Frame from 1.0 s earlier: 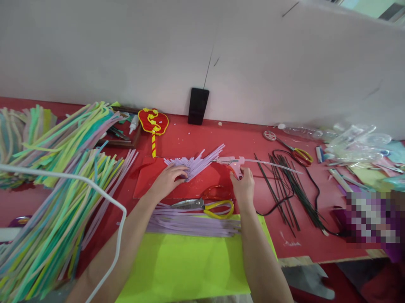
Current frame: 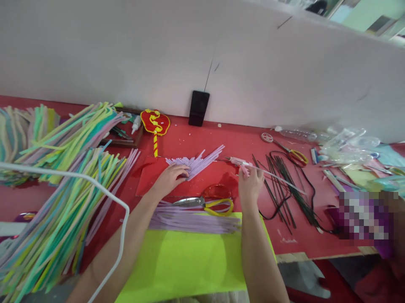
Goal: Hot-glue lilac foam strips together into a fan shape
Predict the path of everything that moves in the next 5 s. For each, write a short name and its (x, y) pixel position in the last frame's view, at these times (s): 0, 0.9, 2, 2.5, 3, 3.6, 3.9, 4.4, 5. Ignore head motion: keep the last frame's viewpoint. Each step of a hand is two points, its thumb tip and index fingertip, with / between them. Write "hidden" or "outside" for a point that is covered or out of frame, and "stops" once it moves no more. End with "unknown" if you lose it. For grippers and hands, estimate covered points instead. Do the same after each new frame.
right hand: (240, 169)/(243, 167) (197, 176)/(193, 175) (202, 171)/(197, 170) (205, 170)/(201, 167) (215, 171)/(209, 164) (212, 174)/(203, 164) stops

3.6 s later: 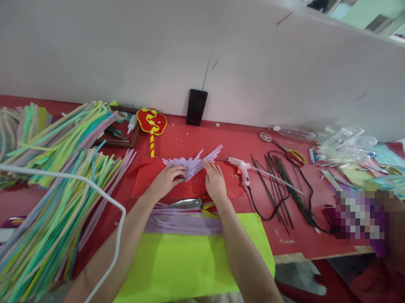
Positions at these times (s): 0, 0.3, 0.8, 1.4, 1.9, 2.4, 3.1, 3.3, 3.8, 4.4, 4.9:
right hand: (209, 175)/(201, 164) (210, 175)/(201, 165) (209, 175)/(200, 167) (211, 175)/(202, 166) (214, 175)/(206, 163) (213, 175)/(208, 161) (213, 166)/(208, 161) (210, 164)/(204, 161) stops

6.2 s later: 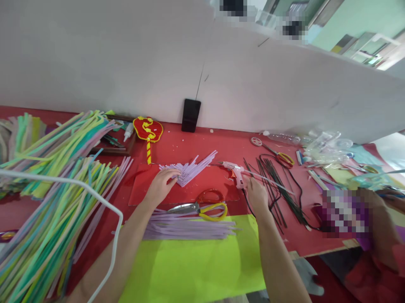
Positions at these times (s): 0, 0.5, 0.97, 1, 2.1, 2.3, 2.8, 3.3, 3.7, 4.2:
pink hot glue gun: (236, 171) (236, 171) (243, 166) (242, 166) (217, 162) (220, 161) (216, 164) (227, 162) stops
right hand: (245, 180)/(245, 184) (238, 177)/(239, 177) (244, 177)/(246, 173) (244, 176)/(245, 173) (217, 174)/(220, 165) (220, 174)/(223, 165) (214, 174)/(219, 166) (219, 171)/(231, 166) stops

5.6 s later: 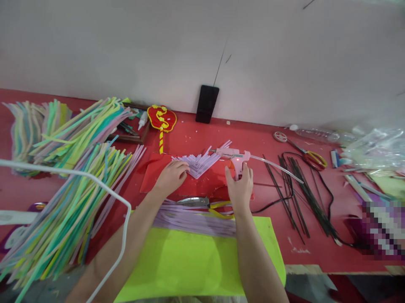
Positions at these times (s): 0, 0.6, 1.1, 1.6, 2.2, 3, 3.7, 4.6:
pink hot glue gun: (237, 158) (219, 163) (215, 164) (227, 161) (215, 163) (208, 164) stops
left hand: (184, 172)/(190, 172) (183, 172)/(189, 174) (178, 169)/(184, 168) (182, 170)/(185, 165) (181, 169)/(184, 167) (180, 170)/(184, 167) (179, 170)/(183, 164) (179, 171)/(181, 165)
right hand: (228, 168)/(241, 162) (217, 175)/(224, 166) (213, 177)/(220, 167) (222, 172)/(232, 164) (214, 176)/(221, 167) (208, 176)/(214, 166) (206, 176)/(211, 167) (206, 176)/(210, 167)

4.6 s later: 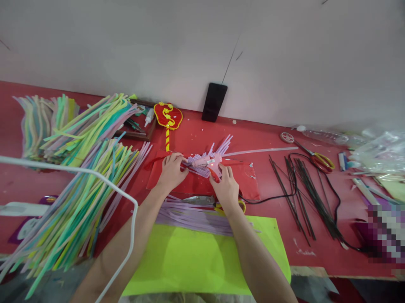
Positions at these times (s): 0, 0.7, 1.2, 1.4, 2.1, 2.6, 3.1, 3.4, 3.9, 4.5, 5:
pink hot glue gun: (212, 162) (213, 163) (214, 163) (216, 164) (218, 164) (220, 164) (222, 165) (223, 165) (225, 166) (228, 166) (246, 165)
right hand: (212, 175)/(217, 166) (214, 175)/(218, 166) (215, 175)/(219, 167) (217, 176)/(220, 167) (221, 177)/(223, 168) (222, 177)/(225, 168) (226, 178)/(227, 168) (227, 178)/(229, 168) (229, 179)/(231, 169) (233, 181)/(233, 169) (242, 175)/(250, 168)

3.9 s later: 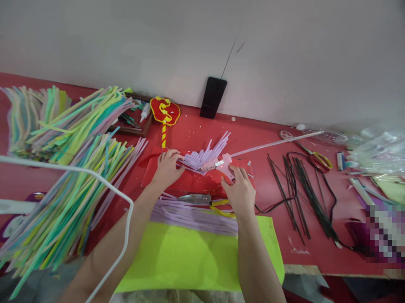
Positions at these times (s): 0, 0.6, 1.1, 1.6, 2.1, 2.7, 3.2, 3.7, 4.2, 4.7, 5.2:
pink hot glue gun: (222, 164) (225, 164) (244, 163) (241, 163) (242, 163) (243, 163) (239, 167) (231, 164) stops
left hand: (181, 166)/(183, 161) (181, 166)/(183, 161) (184, 164)/(183, 160) (183, 165)/(183, 161) (181, 163)/(183, 161) (178, 163)/(183, 160) (177, 161)/(182, 159) (174, 156)/(178, 154) stops
right hand: (226, 177)/(227, 167) (230, 179)/(230, 168) (239, 174)/(247, 167) (237, 174)/(245, 166) (237, 173)/(246, 166) (237, 173)/(247, 166) (236, 178)/(244, 170) (236, 153)/(234, 159) (209, 118)/(218, 113) (205, 114)/(211, 114) (205, 114)/(210, 112)

